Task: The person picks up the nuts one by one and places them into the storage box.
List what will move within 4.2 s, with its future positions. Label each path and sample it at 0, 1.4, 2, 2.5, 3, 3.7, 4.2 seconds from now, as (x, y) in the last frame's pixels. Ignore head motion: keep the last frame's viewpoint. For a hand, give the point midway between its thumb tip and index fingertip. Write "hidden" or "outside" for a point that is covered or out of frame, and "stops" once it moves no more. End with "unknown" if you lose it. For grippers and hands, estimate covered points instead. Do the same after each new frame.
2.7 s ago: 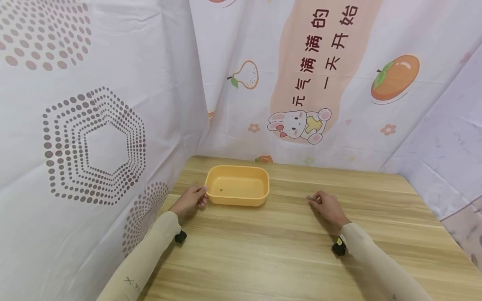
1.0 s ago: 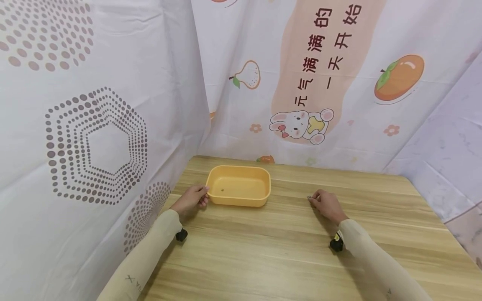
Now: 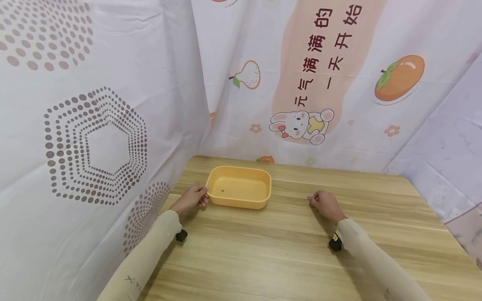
small metal nut: (312, 198) (313, 198) (309, 196) (307, 197) (304, 196) (300, 196) (297, 195)
right hand: (313, 203) (313, 198) (309, 198) (307, 197) (304, 197) (301, 198) (297, 197)

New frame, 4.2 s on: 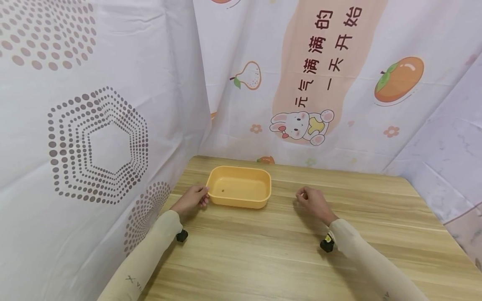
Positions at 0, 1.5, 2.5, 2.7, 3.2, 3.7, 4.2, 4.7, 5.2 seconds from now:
small metal nut: (297, 195) (282, 193) (273, 192) (271, 191) (268, 191) (242, 186) stops
right hand: (297, 197) (281, 194) (271, 194) (270, 193) (267, 194) (269, 194) (282, 199) (295, 203) (306, 205)

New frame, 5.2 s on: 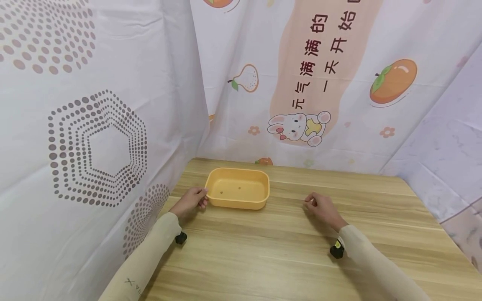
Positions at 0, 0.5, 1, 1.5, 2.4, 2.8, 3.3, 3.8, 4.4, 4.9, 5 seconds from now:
small metal nut: hidden hidden (313, 206) (311, 206) (311, 206) (311, 206) (309, 204) (307, 202) (302, 201) (298, 199) (298, 198)
right hand: (305, 205) (310, 207) (315, 207) (312, 208) (313, 208) (312, 208) (310, 206) (307, 204) (303, 202) (298, 200) (298, 200)

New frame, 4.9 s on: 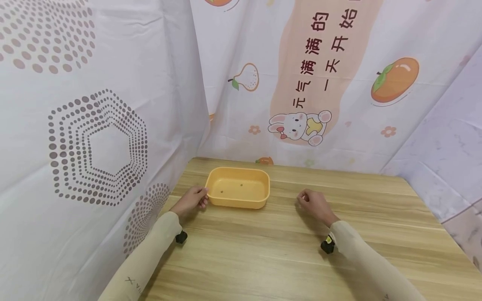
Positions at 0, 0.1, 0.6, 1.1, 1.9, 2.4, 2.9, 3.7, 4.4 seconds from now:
small metal nut: (298, 198) (298, 197) (293, 197) (289, 196) (282, 195) (278, 194) (275, 193) (273, 192) (268, 191)
right hand: (299, 200) (298, 199) (293, 198) (288, 198) (281, 196) (276, 196) (273, 196) (270, 194) (266, 194)

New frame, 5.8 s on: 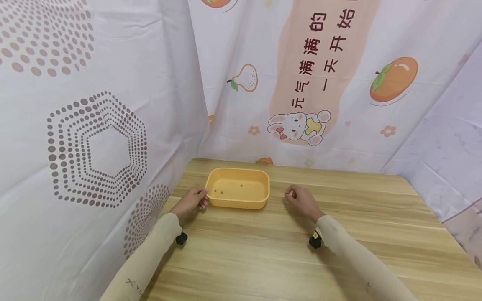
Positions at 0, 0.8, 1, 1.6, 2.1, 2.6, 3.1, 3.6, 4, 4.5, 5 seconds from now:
right hand: (285, 196) (301, 199) (305, 200) (310, 201) (309, 201) (307, 201) (307, 201) (309, 201) (309, 201) (307, 200) (303, 199)

